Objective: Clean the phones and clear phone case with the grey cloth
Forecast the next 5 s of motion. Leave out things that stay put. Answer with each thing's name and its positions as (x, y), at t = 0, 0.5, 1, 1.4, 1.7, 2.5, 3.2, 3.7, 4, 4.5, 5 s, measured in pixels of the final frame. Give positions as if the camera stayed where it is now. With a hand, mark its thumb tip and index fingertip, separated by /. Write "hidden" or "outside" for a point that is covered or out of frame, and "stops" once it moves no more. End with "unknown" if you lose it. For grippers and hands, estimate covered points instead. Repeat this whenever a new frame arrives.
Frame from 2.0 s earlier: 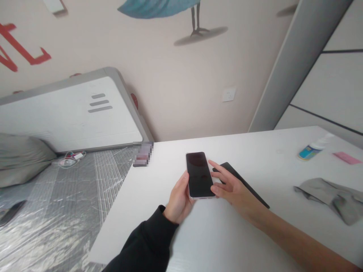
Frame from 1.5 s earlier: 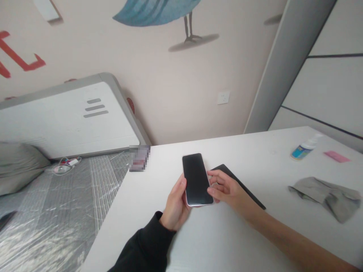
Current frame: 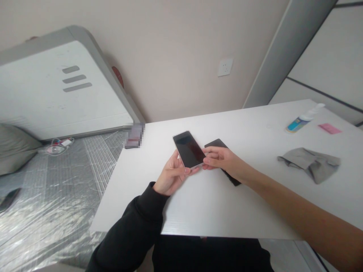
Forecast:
phone in clear case: (189, 149) (191, 148) (191, 149) (191, 149) (191, 147) (190, 151) (191, 154) (190, 162) stops
black phone without case: (219, 149) (219, 149) (219, 149) (219, 149) (219, 149) (219, 149) (219, 149) (219, 149) (219, 149) (222, 155) (240, 163)
left hand: (194, 171)/(191, 144) (194, 171)/(193, 146) (194, 172)/(192, 146) (195, 172)/(191, 144) (195, 171)/(192, 144) (191, 172)/(193, 151) (186, 157)/(192, 155) unknown
right hand: (201, 160)/(197, 155) (199, 161)/(200, 155) (203, 156)/(198, 157) (203, 158)/(198, 156) (203, 158)/(198, 155) (201, 159)/(198, 153) (201, 164)/(197, 153) (199, 185)/(197, 173) (199, 186)/(196, 178) (223, 169)/(222, 142) (225, 178)/(232, 139)

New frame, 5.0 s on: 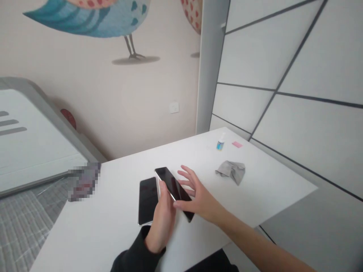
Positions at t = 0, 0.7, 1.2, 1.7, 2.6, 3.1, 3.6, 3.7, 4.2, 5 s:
black phone without case: (175, 190) (168, 197) (166, 199) (165, 198) (165, 219) (166, 185) (175, 199) (175, 197) (178, 180) (178, 180)
grey cleaning cloth: (231, 171) (227, 160) (190, 192) (193, 187) (167, 185) (175, 219) (196, 193) (187, 197) (185, 188) (182, 192)
right hand: (176, 205)/(181, 168) (233, 150)/(224, 152) (191, 183)/(185, 179) (198, 173)/(182, 174) (155, 247)/(161, 181) (181, 242)/(162, 231) (187, 190)/(184, 183) (181, 190)/(180, 184) (175, 181)/(178, 183) (176, 185)/(178, 181)

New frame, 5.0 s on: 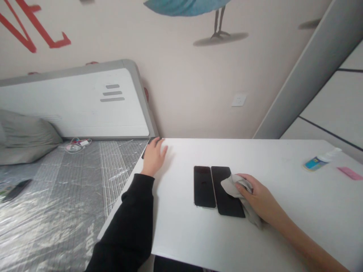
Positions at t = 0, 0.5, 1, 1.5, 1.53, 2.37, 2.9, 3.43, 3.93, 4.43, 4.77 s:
grey cleaning cloth: (242, 192) (250, 189) (283, 212) (321, 243) (320, 235) (280, 212) (304, 243) (299, 255) (302, 259) outside outside
left hand: (171, 151)/(168, 142) (164, 144)/(163, 140) (269, 195)/(251, 205) (316, 215)/(296, 227) (307, 205)/(292, 217) (273, 234)/(276, 231) (287, 256)/(294, 251) (259, 254)/(274, 256) (261, 253)/(267, 248) (286, 236)/(285, 236) (271, 225)/(281, 232)
right hand: (236, 182)/(235, 179) (246, 172)/(242, 176) (297, 189)/(267, 191) (345, 212)/(313, 196) (349, 205)/(315, 187) (314, 246)/(292, 220) outside outside outside (289, 239)/(259, 187) (282, 244)/(257, 225)

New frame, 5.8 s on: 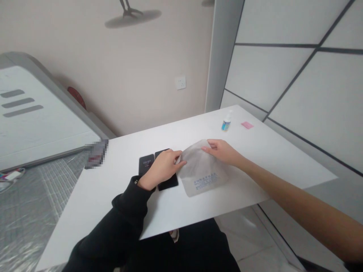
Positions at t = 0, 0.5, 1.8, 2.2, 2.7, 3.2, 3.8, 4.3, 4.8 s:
small spray bottle with blue label: (227, 122) (227, 122) (227, 121) (227, 121) (222, 134) (222, 141) (209, 155) (211, 154) (225, 132)
left hand: (185, 161)/(182, 163) (178, 153)/(181, 141) (156, 168)/(152, 153) (159, 169)/(162, 156) (164, 171)/(166, 158) (155, 163)/(154, 151) (155, 164)/(153, 151) (155, 163)/(153, 151) (149, 162)/(148, 151)
right hand: (200, 148)/(205, 152) (204, 145)/(204, 143) (221, 127)/(232, 116) (220, 127)/(225, 122) (219, 131)/(215, 132) (218, 134)/(210, 139) (203, 158)/(194, 151) (206, 155)/(198, 153) (221, 137)/(221, 121)

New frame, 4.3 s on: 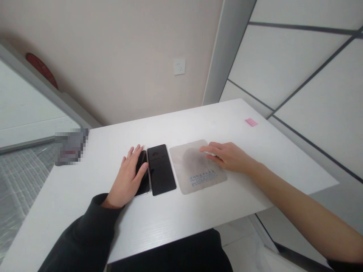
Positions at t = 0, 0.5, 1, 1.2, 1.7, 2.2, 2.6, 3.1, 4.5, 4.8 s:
black phone without case: (161, 169) (161, 169) (161, 169) (161, 169) (161, 169) (161, 178) (165, 170) (164, 169) (170, 154) (163, 164)
grey cleaning cloth: (197, 166) (197, 166) (197, 166) (197, 166) (195, 166) (160, 168) (165, 154) (168, 151) (162, 166) (165, 156)
small spray bottle with blue label: (212, 154) (230, 129) (239, 122) stops
left hand: (147, 163)/(144, 148) (139, 161)/(138, 147) (145, 164)/(136, 149) (140, 165)/(133, 150) (150, 165)/(150, 159) (154, 171)/(156, 163) (175, 188)/(157, 156) (160, 186)/(155, 154) (159, 182)/(145, 148) (158, 182)/(147, 149)
right hand: (206, 155)/(197, 151) (224, 135)/(226, 117) (226, 127)/(241, 114) (239, 132)/(249, 123) (202, 154)/(206, 155) (165, 181)/(163, 170) (163, 191)/(161, 165) (168, 180)/(166, 158) (168, 206)/(161, 173) (166, 198)/(165, 170)

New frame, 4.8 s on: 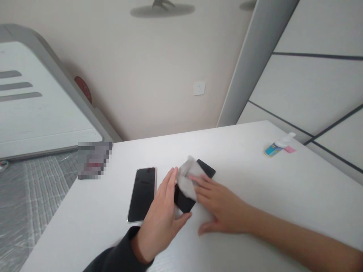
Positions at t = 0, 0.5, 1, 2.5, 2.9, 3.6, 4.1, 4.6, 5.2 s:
black phone without case: (192, 189) (192, 195) (194, 195) (201, 181) (200, 180) (201, 181) (195, 190) (204, 184) (205, 183)
grey cleaning cloth: (190, 178) (192, 179) (197, 182) (186, 194) (187, 195) (189, 194) (202, 173) (200, 187) (201, 186)
left hand: (184, 211)/(177, 170) (185, 218)/(180, 173) (187, 220)/(179, 173) (188, 219)/(179, 171) (187, 216)/(180, 172) (189, 217)/(176, 170) (188, 216)/(180, 172) (179, 225)/(185, 176) (184, 211)/(196, 185)
right hand: (197, 234)/(190, 195) (198, 240)/(189, 193) (200, 242)/(192, 191) (188, 244)/(180, 197) (185, 240)/(178, 193) (199, 247)/(186, 200) (205, 228)/(192, 186) (204, 217)/(190, 201) (208, 195)/(193, 199)

